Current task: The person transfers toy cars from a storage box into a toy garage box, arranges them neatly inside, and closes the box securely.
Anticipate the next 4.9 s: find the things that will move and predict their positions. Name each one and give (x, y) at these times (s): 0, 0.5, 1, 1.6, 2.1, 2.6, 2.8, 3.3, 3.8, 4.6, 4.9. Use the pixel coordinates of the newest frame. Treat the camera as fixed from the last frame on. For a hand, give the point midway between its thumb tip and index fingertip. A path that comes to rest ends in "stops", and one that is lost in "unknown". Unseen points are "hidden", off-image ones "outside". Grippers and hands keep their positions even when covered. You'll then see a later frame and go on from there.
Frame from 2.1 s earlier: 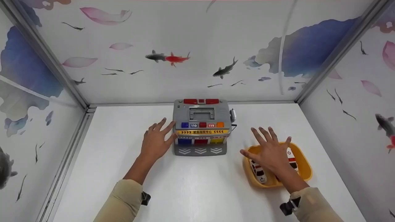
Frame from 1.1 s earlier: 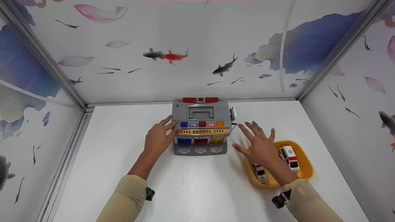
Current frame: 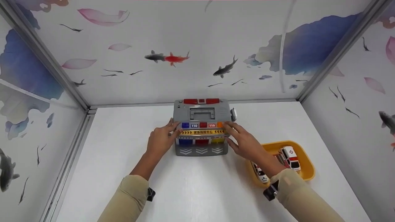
right hand: (226, 132) (227, 131) (229, 132) (230, 132) (230, 133) (236, 135) (243, 138) (267, 145) (285, 152) (287, 165) (289, 164)

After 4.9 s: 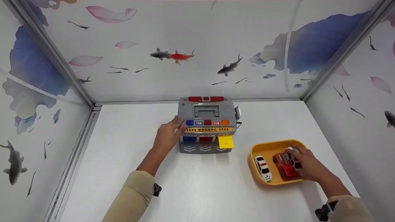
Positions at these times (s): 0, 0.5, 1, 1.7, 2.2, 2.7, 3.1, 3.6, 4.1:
white toy ambulance: (295, 160) (295, 159) (297, 156) (281, 155) (268, 156) (255, 155) (248, 156) (241, 159) (233, 164)
right hand: (292, 163) (292, 161) (292, 158) (278, 155) (264, 155) (250, 159) (244, 161) (237, 164) (229, 168)

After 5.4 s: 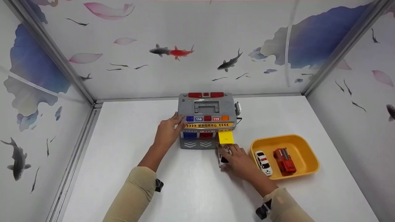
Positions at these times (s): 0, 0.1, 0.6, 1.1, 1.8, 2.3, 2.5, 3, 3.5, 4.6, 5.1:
white toy ambulance: (223, 156) (224, 155) (223, 152) (223, 150) (222, 147) (222, 146) (222, 146) (221, 146) hidden hidden hidden
right hand: (221, 158) (221, 157) (224, 153) stops

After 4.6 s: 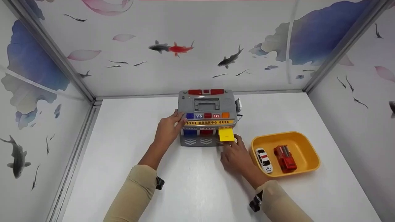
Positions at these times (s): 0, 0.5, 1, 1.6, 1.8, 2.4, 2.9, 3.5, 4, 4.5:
right hand: (225, 147) (225, 148) (226, 146) (231, 146) (235, 142) (233, 131) (231, 130) (231, 128) (231, 126) (231, 124)

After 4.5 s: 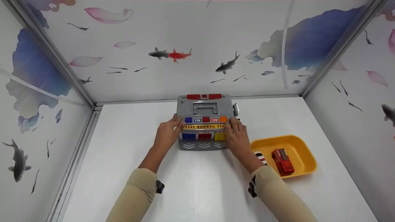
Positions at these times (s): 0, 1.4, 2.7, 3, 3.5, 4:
right hand: (229, 128) (228, 126) (228, 129) (224, 130) (213, 131) (207, 131)

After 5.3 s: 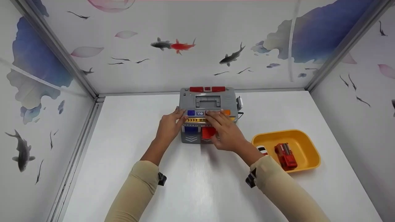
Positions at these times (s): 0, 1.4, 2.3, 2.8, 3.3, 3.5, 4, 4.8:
red toy fire truck: (286, 157) (286, 157) (286, 157) (283, 153) (284, 153) (283, 153) (280, 153) (282, 149)
right hand: (212, 125) (259, 141) (281, 147) (280, 150) (277, 154) (276, 156) (277, 153) (279, 149)

